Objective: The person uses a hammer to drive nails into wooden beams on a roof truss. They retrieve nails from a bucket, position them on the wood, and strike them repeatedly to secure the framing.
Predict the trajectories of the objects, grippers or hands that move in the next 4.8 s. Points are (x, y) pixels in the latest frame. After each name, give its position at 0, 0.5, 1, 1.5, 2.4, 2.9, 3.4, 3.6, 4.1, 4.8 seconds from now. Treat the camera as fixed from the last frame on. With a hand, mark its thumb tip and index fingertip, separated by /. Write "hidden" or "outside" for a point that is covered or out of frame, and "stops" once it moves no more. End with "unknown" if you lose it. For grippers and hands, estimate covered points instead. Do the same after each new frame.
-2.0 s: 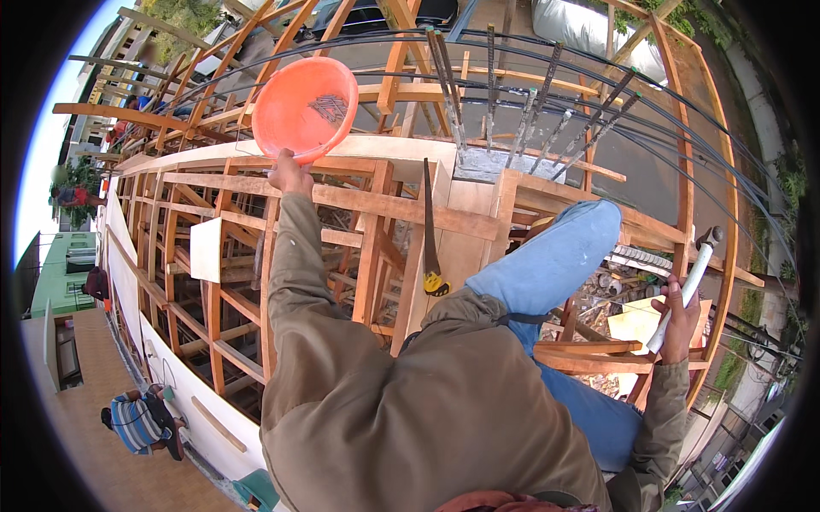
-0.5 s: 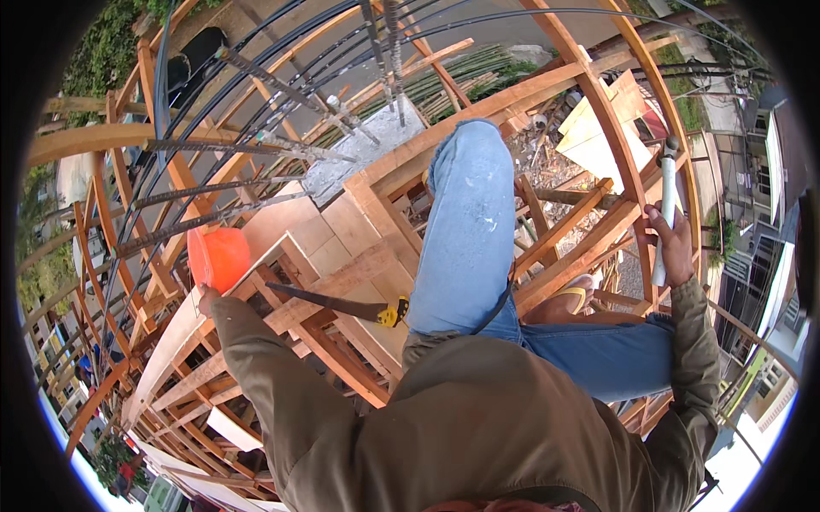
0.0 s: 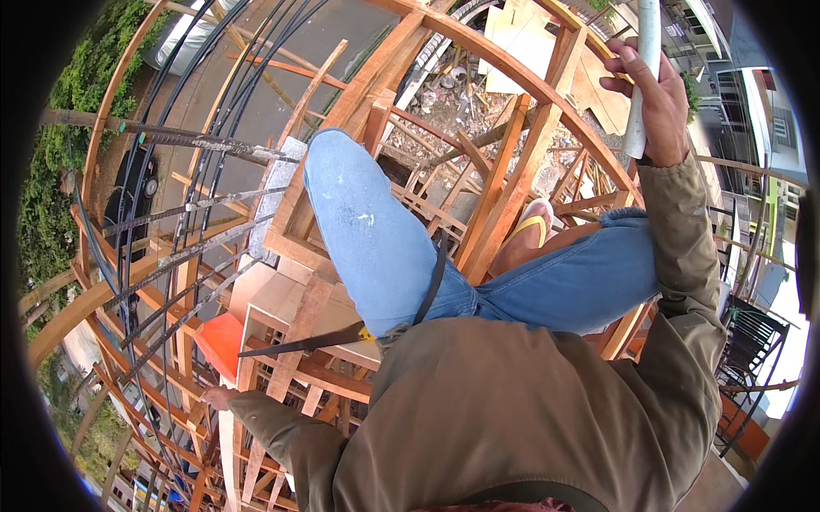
white-handled hammer: (647, 58) (699, 121) (727, 170) (719, 194) (783, 298) (718, 145) (497, 112) (488, 127) (484, 169) (496, 166)
handful of metal nails: hidden hidden hidden hidden hidden hidden (419, 89) (454, 153) (448, 186) (464, 177)
left hand: (204, 388)/(215, 388) (152, 330)/(155, 309) (378, 40)/(359, 46) (382, 83)/(359, 76) (381, 73)/(376, 69) (379, 81)/(363, 76) (420, 82)/(427, 89) (438, 140)/(443, 141) (446, 168)/(450, 171) (465, 160)/(467, 171)
right hand: (625, 49)/(613, 40) (694, 106)/(682, 99) (713, 150)/(711, 148) (715, 185)/(711, 180) (777, 287)/(771, 280) (709, 135)/(697, 126) (470, 137)/(479, 144) (465, 160)/(472, 157) (461, 197)/(467, 194) (474, 192)/(480, 190)

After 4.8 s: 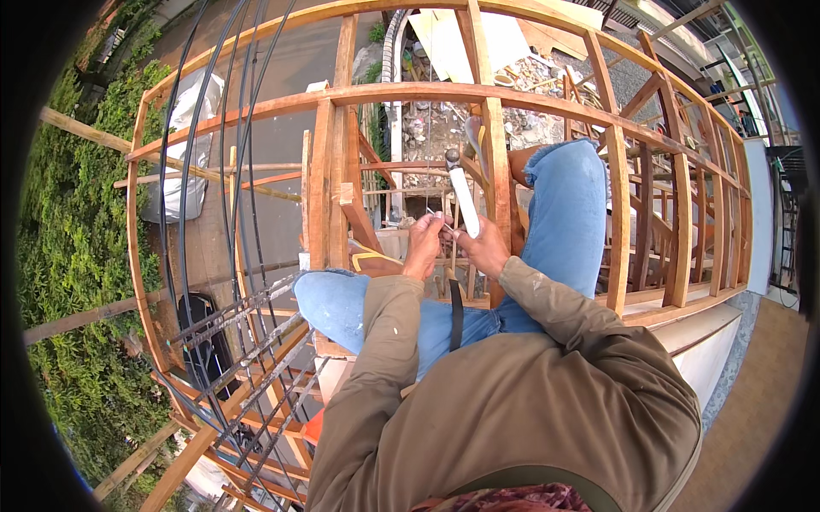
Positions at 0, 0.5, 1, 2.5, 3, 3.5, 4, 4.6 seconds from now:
white-handled hammer: (464, 198) (604, 204) (756, 294) hidden hidden hidden hidden outside
left hand: (436, 209)/(444, 216) (326, 196)/(310, 200) (334, 205)/(320, 203) (192, 332)/(210, 322) (190, 344)/(216, 351) (214, 387)/(237, 375) (217, 369)/(240, 376) (228, 378)/(250, 379)
right hand: (457, 233)/(463, 227) (577, 242)/(578, 236) (728, 294)/(723, 283) unknown

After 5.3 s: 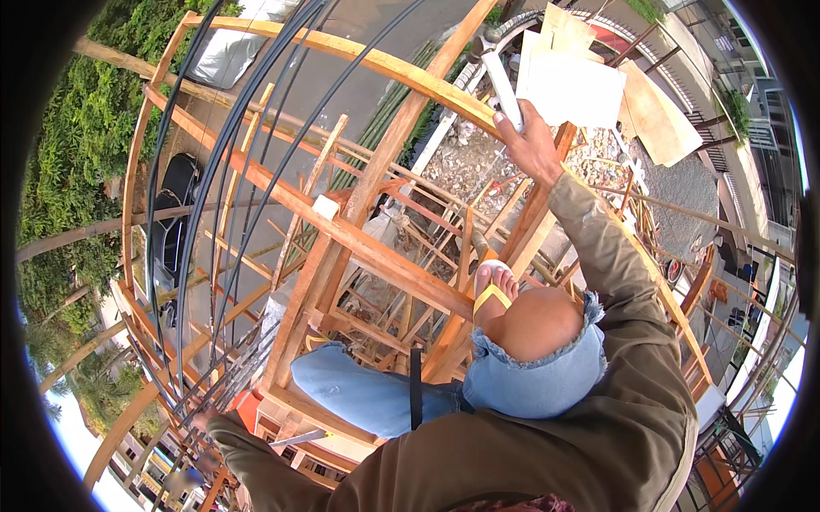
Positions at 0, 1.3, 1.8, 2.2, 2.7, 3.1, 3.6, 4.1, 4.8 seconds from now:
white-handled hammer: (502, 87) (464, 113) (459, 104) (458, 104) (462, 108) (465, 105) (464, 106) (471, 109) (476, 107)
handful of metal nails: hidden (404, 85) (400, 62) (409, 58) (414, 71) (412, 71) (417, 68) (415, 70) (423, 72)
left hand: (195, 395)/(199, 400) (415, 83)/(410, 80) (411, 59)/(402, 59) (420, 57)/(416, 59) (422, 70)/(414, 74) (419, 70)/(410, 71) (422, 67)/(415, 73) (420, 68)/(420, 69) (424, 72)/(425, 72)
right hand: (504, 115)/(515, 114) (463, 133)/(469, 135) (460, 130)/(465, 136) (461, 131)/(467, 136) (463, 132)/(468, 135) (465, 127)/(467, 134) (463, 130)/(468, 138) (465, 129)/(475, 134) (470, 126)/(478, 133)

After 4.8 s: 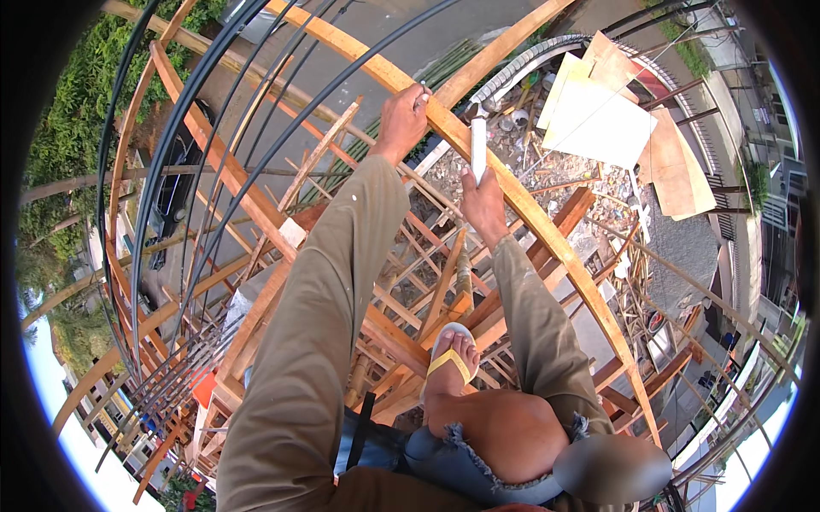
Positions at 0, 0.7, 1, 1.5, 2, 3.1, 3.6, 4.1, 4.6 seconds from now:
white-handled hammer: (478, 147) (488, 118) (468, 108) (484, 106) (506, 203) (598, 93) (464, 100) (489, 106) (698, 147)
left hand: (424, 95)/(425, 94) (428, 96)/(429, 90) (430, 95)/(432, 91) (427, 99)/(431, 93) (408, 111)/(397, 98) (346, 72)/(353, 58) (353, 67)/(361, 58) (354, 63)/(364, 44) (351, 70)/(364, 51)
right hand: (465, 169)/(474, 177) (471, 154)/(489, 131) (466, 144)/(479, 119) (463, 145)/(477, 123) (490, 231)/(496, 218) (500, 127)/(531, 89) (460, 130)/(475, 131) (472, 137)/(488, 138) (567, 108)/(583, 77)

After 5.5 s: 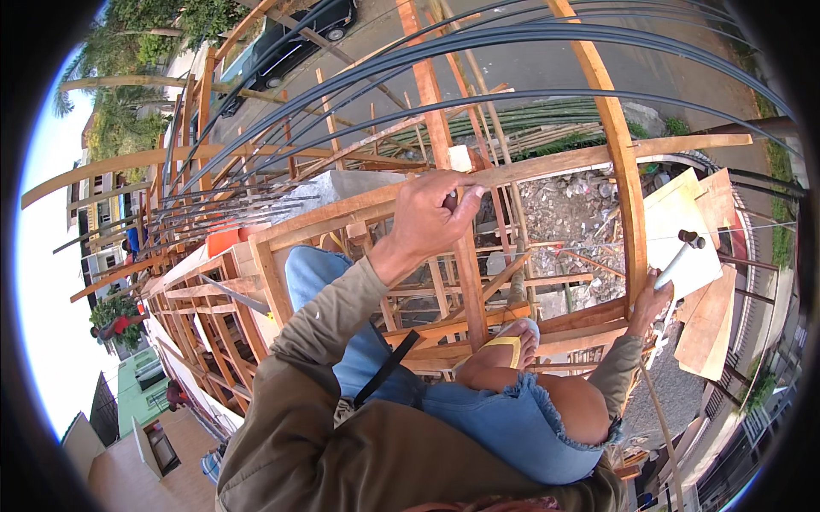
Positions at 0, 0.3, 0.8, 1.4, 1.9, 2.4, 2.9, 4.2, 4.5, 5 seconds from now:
white-handled hammer: (674, 264) (666, 257) (666, 257) (658, 257) (656, 257) (651, 246) (652, 255) (562, 484) (605, 438) (592, 495)
bundle of black cables: (423, 51) (423, 51) (423, 51) (423, 51) (423, 51) (423, 51) (707, 71) (292, 60) (445, 3) (491, 42)
left hand: (480, 191)/(476, 182) (355, 153)/(342, 153) (477, 155)/(439, 158) (452, 143)/(427, 151) (453, 143)/(427, 151) (532, 164)/(513, 149) unknown
right hand: (655, 270)/(659, 273) (650, 261)/(654, 267) (653, 263)/(657, 269) (643, 261)/(645, 264) (641, 261)/(641, 266) (635, 254)/(637, 254) (634, 262)/(636, 263) (521, 502)/(533, 503) (543, 487)/(568, 484) outside

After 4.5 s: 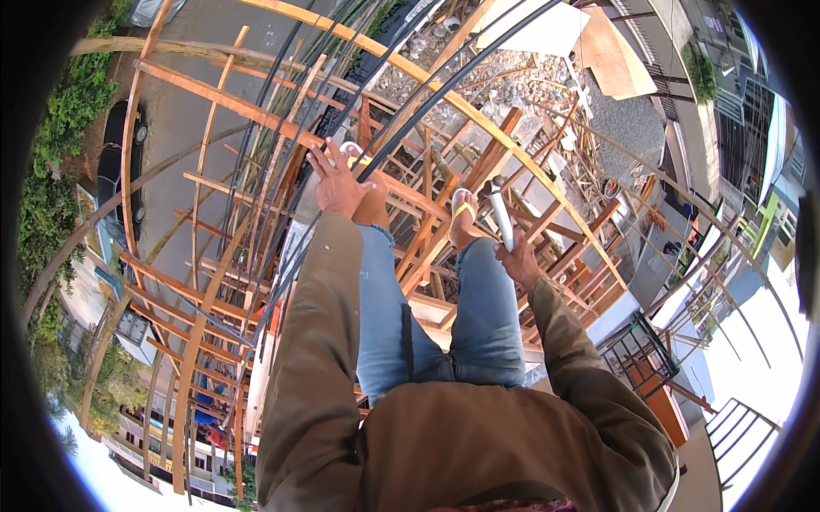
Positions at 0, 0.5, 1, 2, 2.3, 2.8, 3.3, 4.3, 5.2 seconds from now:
white-handled hammer: (502, 220) (520, 238) (542, 262) (477, 104) (457, 105) (441, 112) (436, 111) (439, 111) (481, 119)
bundle of black cables: (359, 175) (362, 153) (360, 156) (387, 88) (381, 72) stops
left hand: (374, 185)/(326, 141) (362, 178)/(348, 143) (366, 176)/(342, 140) (391, 73)/(386, 80) (403, 50)/(392, 49) (409, 61)/(393, 60) (404, 64)/(391, 62) (412, 59)/(400, 57) (406, 59)/(390, 57)
right hand: (497, 247)/(508, 241) (511, 265)/(521, 259) (531, 287)/(543, 275) (467, 120)/(473, 121) (445, 115)/(450, 119) (432, 116)/(434, 120) (426, 111)/(425, 116) (435, 114)/(432, 121) (460, 115)/(454, 116)

